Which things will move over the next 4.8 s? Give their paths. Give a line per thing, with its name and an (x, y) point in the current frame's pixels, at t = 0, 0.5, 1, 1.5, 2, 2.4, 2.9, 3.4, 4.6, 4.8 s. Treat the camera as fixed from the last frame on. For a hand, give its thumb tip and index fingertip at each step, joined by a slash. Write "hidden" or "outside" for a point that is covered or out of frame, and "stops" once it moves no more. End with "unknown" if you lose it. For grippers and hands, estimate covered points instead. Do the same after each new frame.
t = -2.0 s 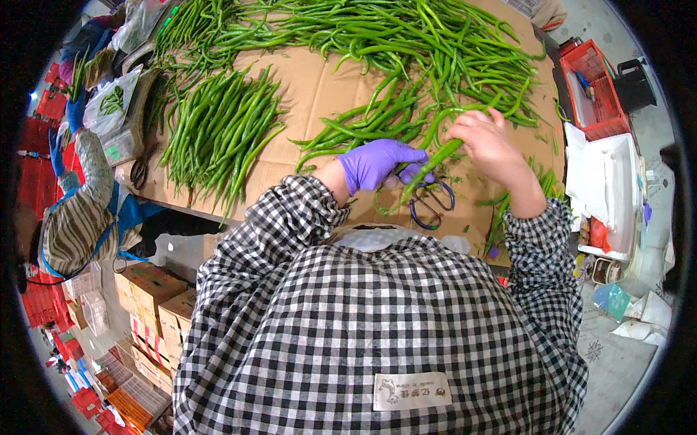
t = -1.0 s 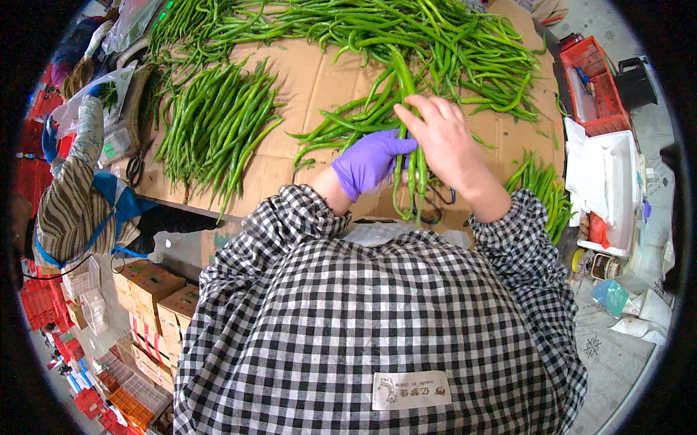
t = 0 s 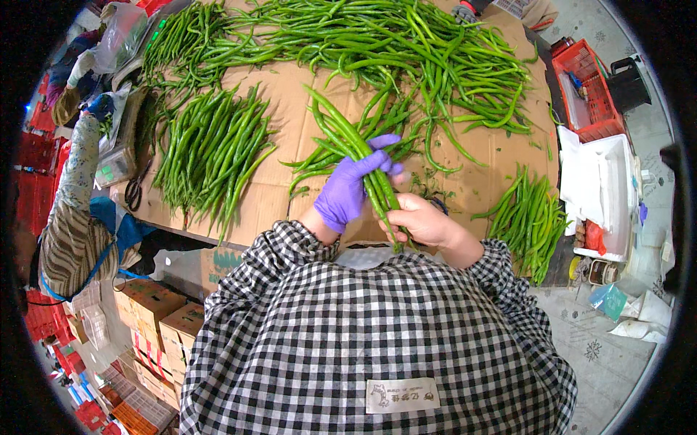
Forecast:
bunch of long green peppers: (362, 158) (336, 153) (336, 159) (308, 160) (332, 168) (329, 174) (317, 174) (309, 170) (322, 160) (320, 164)
slender green pepper: hidden hidden (344, 136) (300, 131) (329, 134) hidden hidden hidden hidden hidden
long green pepper: hidden hidden hidden (378, 137) (364, 140) (347, 168) hidden hidden hidden hidden
curved green pepper: hidden hidden hidden hidden hidden (331, 94) (317, 112) (323, 84) hidden hidden
long green pepper: hidden hidden hidden hidden hidden hidden hidden hidden (373, 77) (322, 142)
left hand: (380, 154)/(394, 139) (358, 153)/(368, 146) (349, 151)/(366, 133) (320, 161)/(328, 163) (347, 156)/(362, 144) (340, 169)/(358, 152) (334, 175)/(346, 159) (336, 181)/(346, 164) (358, 175)/(364, 166) (353, 170)/(356, 159)
right hand: (382, 217)/(385, 227) (426, 111)/(427, 119) (392, 198)/(396, 199) (411, 130)/(413, 119) (384, 185)/(392, 176) (376, 139)/(375, 124) (340, 88)/(333, 84) (355, 87)/(356, 81) (400, 118)/(398, 94) (355, 191)/(344, 164)

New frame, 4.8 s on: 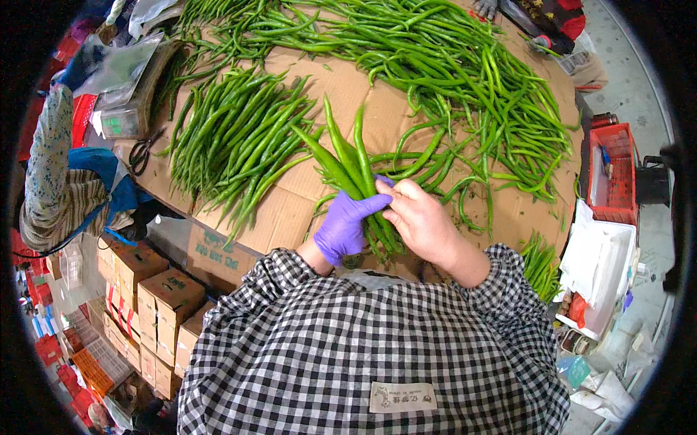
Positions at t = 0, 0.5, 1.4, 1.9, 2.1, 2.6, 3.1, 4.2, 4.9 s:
bunch of long green peppers: (355, 179) (344, 183) (357, 185) (370, 191) (361, 186) (365, 182) (361, 182) (360, 174) (365, 170)
long green pepper: (363, 158) (348, 169) hidden hidden hidden hidden hidden hidden hidden
long green pepper: hidden hidden hidden hidden (412, 158) (408, 135) hidden hidden hidden
large green pepper with white patch: hidden hidden hidden hidden hidden hidden hidden (437, 129) (389, 171)
left hand: (387, 195)/(391, 183) (364, 189)/(368, 177) (365, 192)/(383, 171) (377, 195)/(395, 172) (365, 188)/(387, 165) (374, 182)/(388, 160) (376, 194)/(387, 163) (380, 181)/(389, 153) (386, 179)/(399, 146)
right hand: (383, 215)/(379, 186) (425, 113)/(425, 103) (445, 128)/(441, 121) (411, 149)/(411, 141) (449, 161)/(444, 156) (428, 178)/(433, 164) (439, 156)/(438, 151) (452, 195)/(437, 191) (422, 224)/(403, 232)

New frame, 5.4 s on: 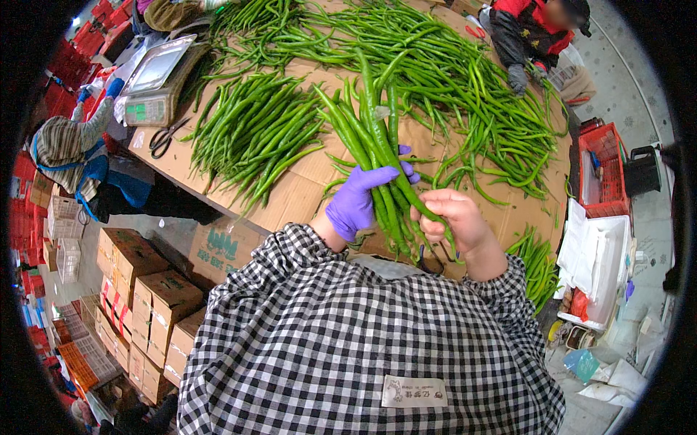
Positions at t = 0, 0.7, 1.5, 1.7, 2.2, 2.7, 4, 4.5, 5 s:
blue-handled scissors: (430, 253) (430, 253) (430, 253) (430, 253) (439, 240) (475, 238) (451, 231) (441, 229) (440, 244)
bunch of long green peppers: (374, 158) (382, 157) (361, 138) (359, 135) (346, 127) (367, 106) (354, 108) (351, 109) (211, 78)
large green pepper with white patch: (390, 158) (404, 147) (385, 130) (381, 122) (366, 109) (389, 90) (374, 94) (370, 94) hidden
left hand: (392, 169)/(403, 147) (406, 186)/(412, 163) (343, 105)/(359, 99) (340, 102)/(353, 98) (326, 95)/(342, 92) (359, 68)/(375, 68) (360, 85)/(366, 83) (365, 92)/(366, 89) (240, 86)/(236, 74)
right hand: (430, 201)/(415, 218) (421, 136)/(416, 125) (462, 326)/(463, 324) (456, 280)/(458, 275) (436, 251)/(443, 232) (449, 258)/(440, 221) (450, 225)/(420, 228) (429, 220)/(414, 232) (430, 255)/(444, 245)

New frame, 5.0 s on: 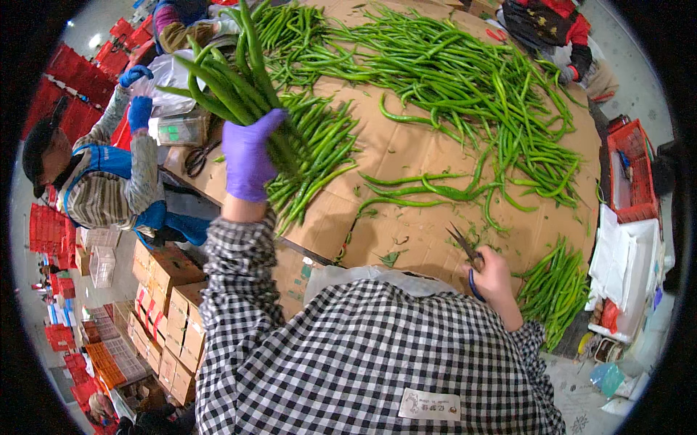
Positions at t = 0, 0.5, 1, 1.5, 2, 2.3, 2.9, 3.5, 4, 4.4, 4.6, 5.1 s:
blue-handled scissors: (472, 257) (471, 269) (456, 261) stops
bunch of long green peppers: (248, 103) (237, 111) (254, 121) hidden hidden hidden hidden hidden hidden hidden hidden hidden
bunch of curved green peppers: hidden hidden hidden (436, 193) (485, 143) (475, 178) (383, 208) (401, 238) (416, 224) (388, 245) (365, 244) (305, 230)
hooked green pepper: hidden hidden hidden hidden (435, 193) (435, 193) (435, 193) (435, 193) (435, 193) (435, 193) (418, 186) (404, 182)
left hand: (276, 111)/(271, 99) (241, 127)/(235, 117) (253, 118)/(237, 98) (397, 219)/(398, 199) (427, 232)/(424, 199) (457, 240)/(455, 220) (400, 200)/(417, 198) (410, 219)/(439, 194) (452, 247)/(454, 226) (406, 224)/(414, 223) (370, 223)/(384, 221) (306, 210)/(322, 208)
right hand: (463, 267)/(477, 257) (465, 281)/(476, 269) (465, 274)/(468, 263) (463, 204)/(463, 191) (485, 175)/(490, 169) (463, 213)/(462, 202) (461, 286)/(459, 289) (472, 265)/(477, 254) (442, 272)/(442, 265) (447, 251)/(446, 245) (458, 195)/(459, 187) (448, 176)/(446, 165)

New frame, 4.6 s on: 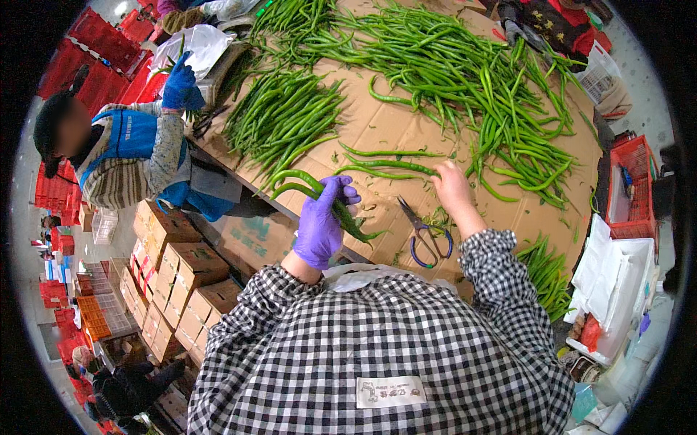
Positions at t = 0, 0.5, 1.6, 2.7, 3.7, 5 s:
bunch of curved green peppers: (325, 197) (278, 181) (326, 144) (386, 179) (381, 176) (384, 160)
hooked green pepper: (394, 164) (384, 161) (387, 138) (545, 253) (383, 164) hidden
thin green pepper: (387, 153) (387, 153) (405, 114) (524, 240) hidden hidden
left hand: (331, 179)/(345, 180) (281, 163)/(295, 164) (349, 142)/(350, 143) (407, 176)/(418, 168) (394, 166)/(400, 169) (400, 167)/(408, 167)
right hand: (434, 179)/(436, 171) (428, 162)/(426, 151) (413, 220)/(407, 227) (513, 290)/(516, 284) (448, 199)/(452, 198) (482, 108)/(501, 103)

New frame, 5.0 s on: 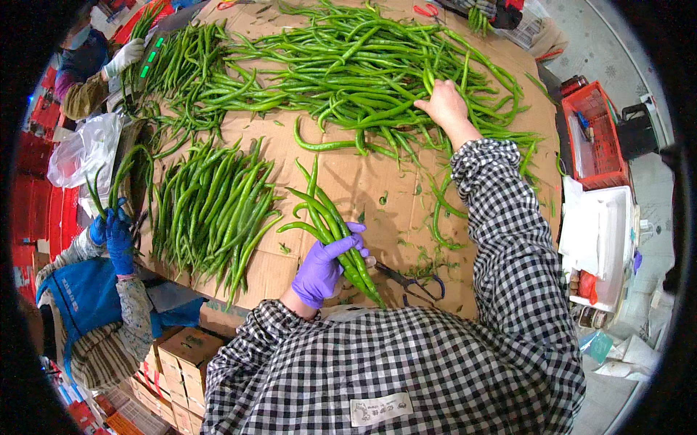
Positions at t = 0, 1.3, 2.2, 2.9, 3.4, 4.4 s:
bunch of curved green peppers: (332, 234) (310, 253) (320, 242) (326, 240) (309, 236) (315, 242)
long green pepper: hidden (471, 202) (347, 247) hidden hidden hidden
light green pepper: hidden hidden (387, 199) (387, 199) (387, 199) (399, 186)
left hand: (352, 239)/(360, 227) (318, 244)/(326, 229) (328, 235)/(332, 209) (331, 223)/(337, 207) (307, 225)/(314, 209) (319, 232)/(323, 221)
right hand: (419, 103)/(438, 89) (441, 191)/(444, 176) (436, 198)/(438, 187) (361, 255)/(357, 263) (403, 209)/(420, 211) (414, 206)/(423, 200)

